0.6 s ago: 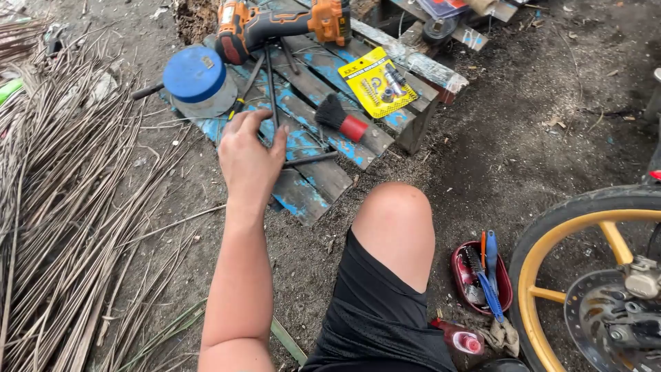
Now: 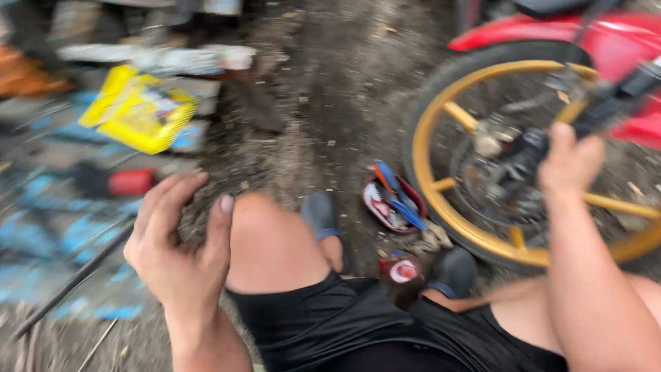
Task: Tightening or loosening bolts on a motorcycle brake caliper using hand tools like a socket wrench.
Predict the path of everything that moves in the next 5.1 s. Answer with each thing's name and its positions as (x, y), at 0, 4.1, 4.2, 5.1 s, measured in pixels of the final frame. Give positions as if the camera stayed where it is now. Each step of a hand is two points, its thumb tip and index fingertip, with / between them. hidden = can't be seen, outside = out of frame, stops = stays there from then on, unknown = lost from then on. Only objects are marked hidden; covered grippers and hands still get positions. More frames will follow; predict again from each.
metal caliper bolt: hidden outside outside (517, 130)
left hand: (226, 200)/(202, 178) outside outside (513, 137)/(515, 126)

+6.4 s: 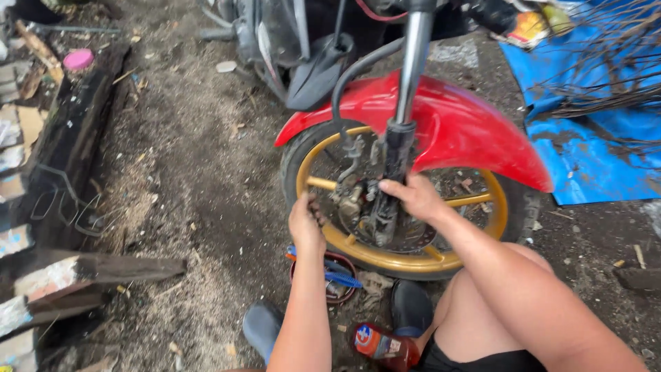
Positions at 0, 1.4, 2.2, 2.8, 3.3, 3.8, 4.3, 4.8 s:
left hand: (313, 196)/(313, 195) (367, 216)/(347, 183) (367, 213)/(345, 184) (367, 216)/(347, 184) (368, 217)/(348, 185) (358, 198)/(342, 192) (374, 197)/(377, 196) (375, 195)/(373, 194)
right hand: (382, 188)/(384, 184) (411, 212)/(404, 195) (413, 211)/(403, 194) (411, 210)/(402, 195) (410, 209)/(402, 195) (402, 196)/(397, 185) (393, 197)/(391, 185) (393, 195)/(391, 184)

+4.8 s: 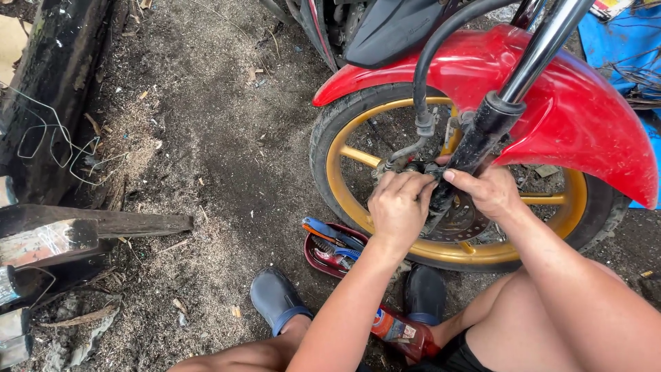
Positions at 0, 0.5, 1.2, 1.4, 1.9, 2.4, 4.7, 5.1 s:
red plastic bottle: (404, 333) (404, 333) (404, 333) (404, 333) (404, 333) (387, 324) (147, 245) (149, 254)
left hand: (433, 180)/(432, 178) (436, 181)/(427, 173) (431, 176)/(428, 176) (436, 181)/(430, 174) (434, 185)/(433, 180) (432, 362)/(434, 343) (142, 260)/(120, 270) (344, 228)/(311, 213)
right hand: (449, 179)/(445, 167) (448, 176)/(445, 163) (446, 176)/(443, 164) (447, 175)/(444, 163) (447, 174)/(446, 164) (457, 171)/(452, 159) (472, 177)/(461, 162) (447, 170)/(437, 156)

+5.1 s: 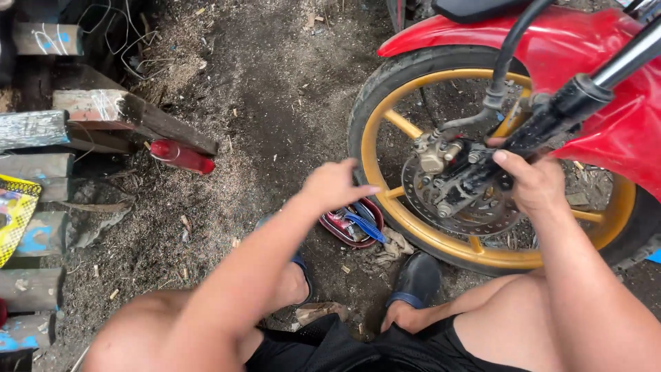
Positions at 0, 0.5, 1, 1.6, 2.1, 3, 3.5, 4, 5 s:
metal caliper bolt: hidden hidden hidden hidden hidden hidden hidden (426, 186) (457, 176)
left hand: (377, 189)/(347, 167) (472, 156)/(463, 160) (460, 154)/(459, 156) (458, 154)/(455, 158) (464, 152)/(458, 154) (446, 175)/(417, 139) (394, 199)/(396, 189) (426, 195)/(420, 183) (460, 187)/(440, 164)
right hand: (503, 159)/(497, 143) (499, 155)/(499, 142) (487, 157)/(489, 148) (485, 153)/(484, 147) (483, 156)/(484, 146) (490, 159)/(486, 150) (533, 172)/(531, 157) (525, 175)/(522, 169) (485, 228)/(476, 218)

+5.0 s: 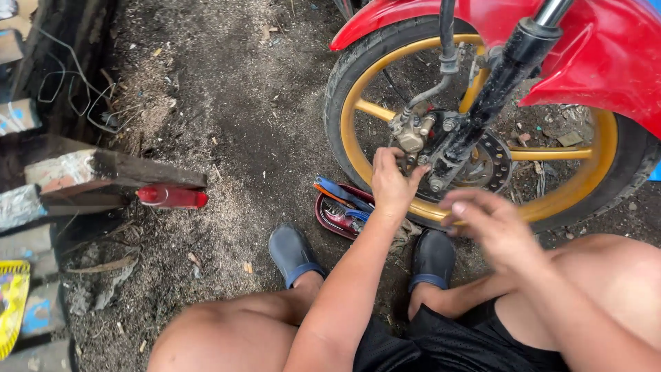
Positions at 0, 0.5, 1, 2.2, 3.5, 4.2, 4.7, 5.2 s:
metal caliper bolt: (421, 161) (438, 174) (440, 172) (415, 177) hidden hidden hidden hidden
left hand: (427, 171)/(403, 154) (442, 156)/(415, 117) (446, 160)/(429, 119) (376, 173)/(384, 190) (394, 189)/(384, 199) (383, 176)/(392, 190) (387, 176)/(392, 186) (400, 173)/(389, 183)
right hand: (458, 204)/(448, 197) (445, 182)/(431, 185) (449, 179)/(428, 185) (415, 182)/(392, 197) (312, 228)/(307, 232) (384, 212)/(379, 216) (372, 208)/(363, 213) (354, 225)/(348, 227)

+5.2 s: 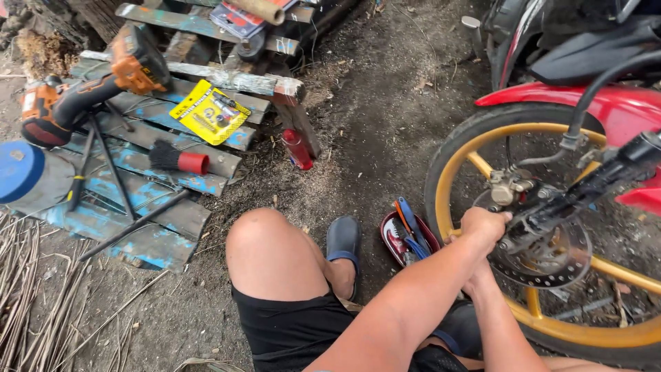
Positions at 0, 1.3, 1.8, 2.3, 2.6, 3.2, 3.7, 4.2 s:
dark metal socket: hidden hidden hidden (417, 99) (451, 248) (427, 261) (419, 259) (456, 250)
left hand: (510, 216)/(493, 223) outside outside (407, 95)/(409, 90) (435, 249)/(433, 238) (259, 223)/(255, 206) (392, 197)/(394, 182) (407, 218)/(417, 202)

